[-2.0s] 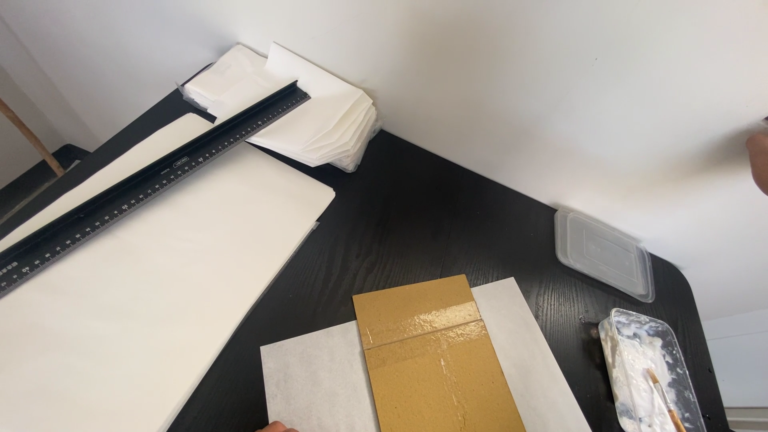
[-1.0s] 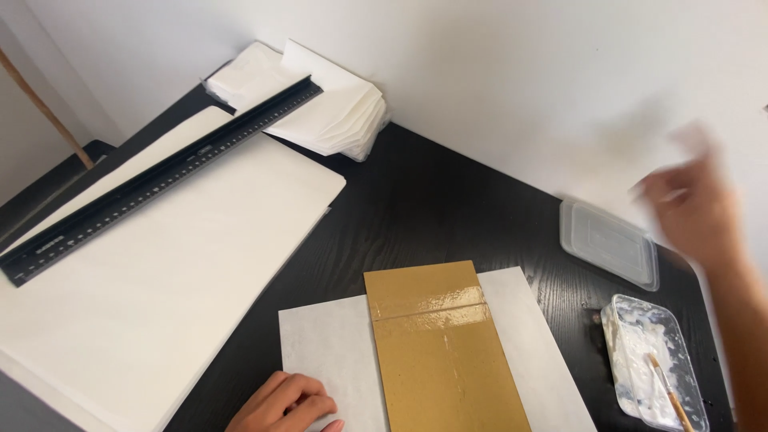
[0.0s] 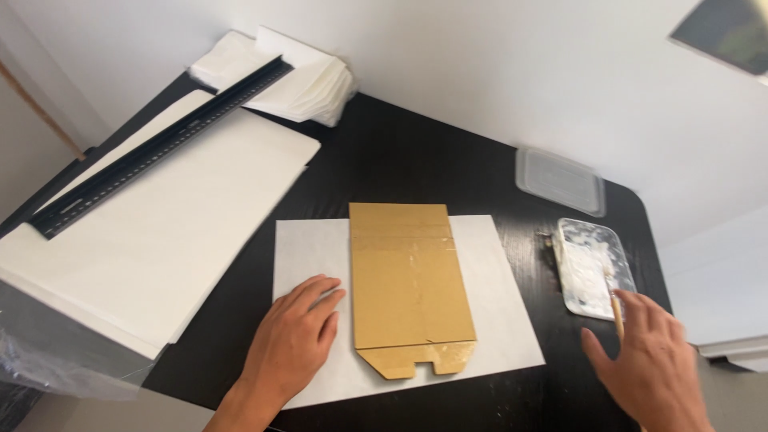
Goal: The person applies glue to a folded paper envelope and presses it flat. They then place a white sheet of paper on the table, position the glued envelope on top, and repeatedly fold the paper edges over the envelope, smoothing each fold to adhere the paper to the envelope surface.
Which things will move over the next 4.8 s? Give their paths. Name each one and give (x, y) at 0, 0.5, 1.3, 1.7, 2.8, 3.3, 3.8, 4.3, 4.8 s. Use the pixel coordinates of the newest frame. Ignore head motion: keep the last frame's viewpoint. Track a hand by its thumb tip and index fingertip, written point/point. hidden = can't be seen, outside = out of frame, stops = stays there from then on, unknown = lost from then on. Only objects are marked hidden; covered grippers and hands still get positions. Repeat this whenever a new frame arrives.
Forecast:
long wooden glue brush: (622, 330) (670, 374) (676, 358) stops
left hand: (334, 315)/(343, 291) (329, 313)/(345, 295) (351, 260)/(345, 253) (377, 263)/(358, 234) (351, 262)/(348, 243) (351, 257)/(348, 241) (347, 256)/(345, 241) (348, 260)/(346, 249) (349, 276)/(348, 251)
right hand: (579, 336)/(606, 293) (647, 346)/(652, 324) (571, 294)/(575, 272) (442, 266)/(447, 238) (441, 302)/(430, 305) unknown

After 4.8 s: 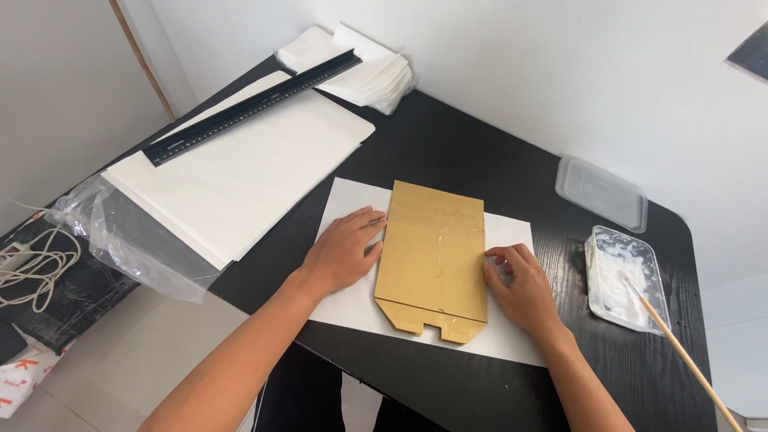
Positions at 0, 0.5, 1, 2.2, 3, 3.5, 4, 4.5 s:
brown cardboard envelope template: (434, 258) (433, 255) (437, 245) (432, 251) (432, 249) (431, 244) (432, 247) (431, 241)
left hand: (384, 243)/(385, 224) (384, 240)/(384, 220) (382, 238)/(386, 216) (382, 249)/(377, 243) (383, 245)/(379, 238) (372, 246)/(378, 233) stops

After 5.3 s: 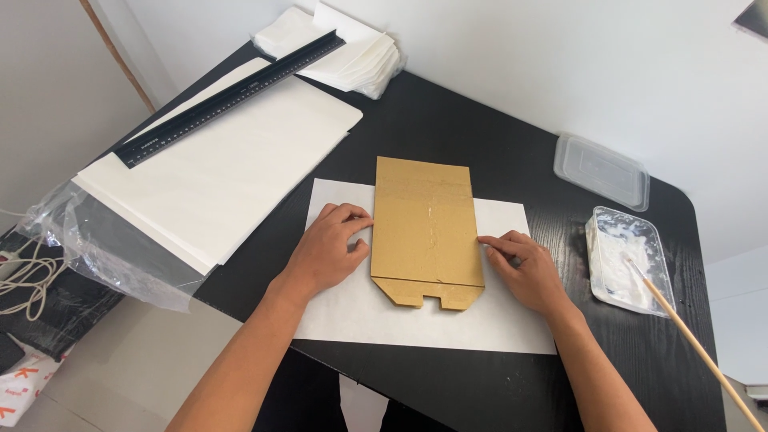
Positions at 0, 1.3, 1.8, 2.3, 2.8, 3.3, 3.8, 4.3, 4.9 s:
left hand: (363, 240)/(369, 223) (363, 239)/(369, 222) (361, 238)/(369, 222) (357, 236)/(369, 220) (339, 238)/(312, 217) (337, 231)/(314, 201) (420, 234)/(412, 234) (426, 240)/(421, 237) (421, 249)/(417, 221)
right hand: (489, 247)/(483, 237) (489, 246)/(483, 235) (488, 247)/(483, 235) (481, 250)/(483, 232) (449, 264)/(448, 241) (450, 265)/(448, 240) (451, 269)/(446, 242) (448, 271)/(442, 245) (478, 251)/(484, 219)

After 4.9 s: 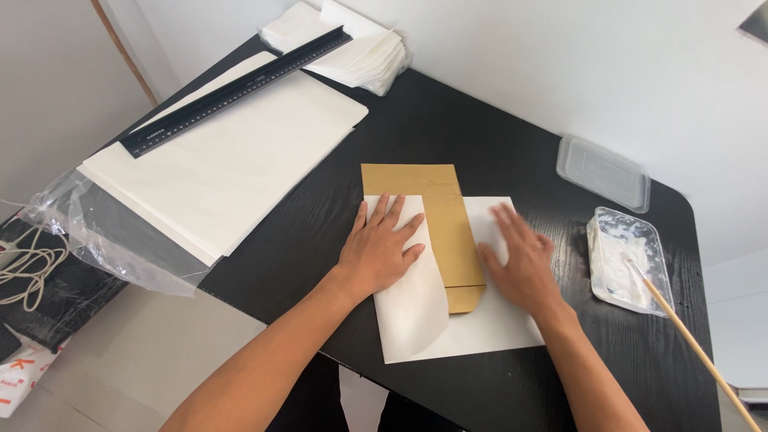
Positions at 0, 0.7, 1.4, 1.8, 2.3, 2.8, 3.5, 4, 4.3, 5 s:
left hand: (425, 246)/(420, 219) (440, 270)/(418, 219) (447, 284)/(420, 218) (441, 284)/(418, 214) (443, 284)/(417, 215) (446, 284)/(417, 219) (444, 279)/(430, 223) (388, 279)/(391, 256) (396, 293)/(401, 262) (419, 306)/(419, 269)
right hand: (480, 249)/(487, 218) (532, 254)/(553, 218) (494, 250)/(497, 250) (534, 264)/(541, 250) (530, 273)/(540, 246) (518, 267)/(527, 226) (434, 265)/(435, 235) (431, 273)/(434, 235) (428, 277)/(429, 236) (504, 243)/(527, 211)

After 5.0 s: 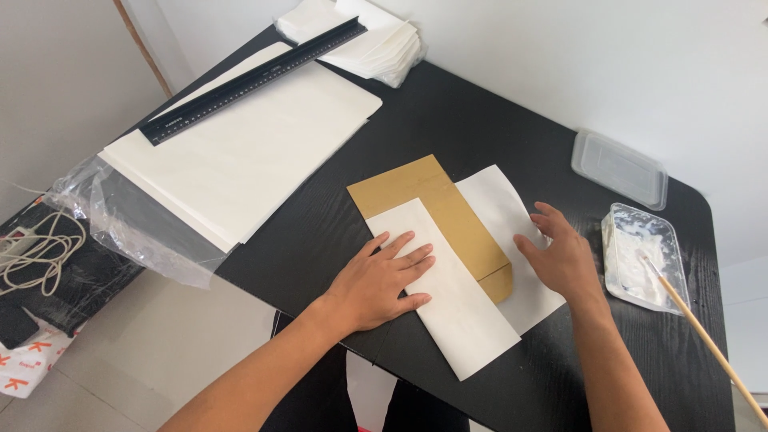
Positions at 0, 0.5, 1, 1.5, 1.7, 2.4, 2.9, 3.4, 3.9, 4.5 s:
brown cardboard envelope template: (430, 233) (409, 195) (409, 195) (409, 195) (409, 195) (409, 195) (409, 195) (435, 233) stops
white sheet of paper: (450, 268) (452, 268) (452, 269) (453, 274) (451, 272) (454, 272) (455, 267) (460, 269) (443, 275) (428, 266)
left hand: (432, 297)/(431, 261) (433, 300)/(434, 264) (432, 303)/(436, 267) (439, 305)/(438, 267) (437, 303)/(438, 267) (438, 303)/(439, 268) (429, 297)/(426, 260) (381, 232)/(367, 189) (424, 266)/(419, 234) (376, 239)/(373, 215)
right hand: (518, 237)/(541, 206) (544, 234)/(550, 230) (529, 235)/(532, 236) (468, 279)/(470, 278) (461, 280)/(467, 281) (450, 273)/(446, 224) (558, 242)/(580, 186) (464, 281)/(463, 235) (455, 270)/(467, 232) (483, 255)/(486, 241)

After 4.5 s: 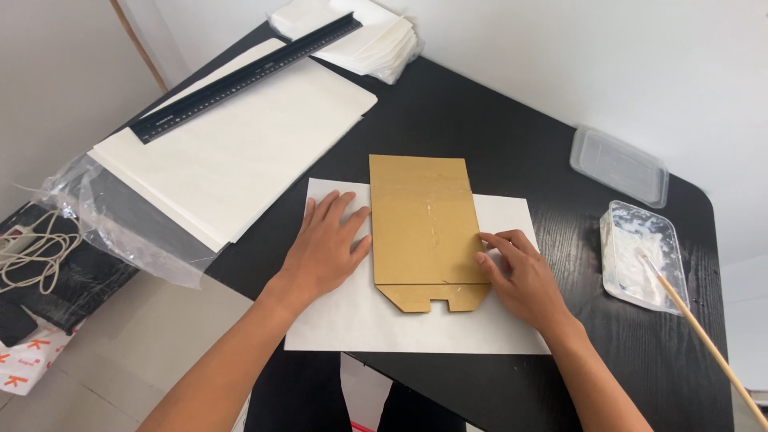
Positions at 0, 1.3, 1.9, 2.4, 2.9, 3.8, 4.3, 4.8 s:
left hand: (368, 238)/(366, 214) (372, 233)/(376, 218) (372, 233)/(375, 216) (377, 233)/(375, 216) (377, 235)/(375, 218) (374, 232)/(372, 216) (351, 224)/(318, 200) (337, 221)/(310, 173)
right hand: (477, 254)/(481, 239) (489, 270)/(489, 257) (482, 274)/(486, 256) (484, 273)/(487, 253) (483, 272)/(487, 254) (482, 274)/(482, 249) (481, 272)/(488, 244) (480, 273)/(488, 244)

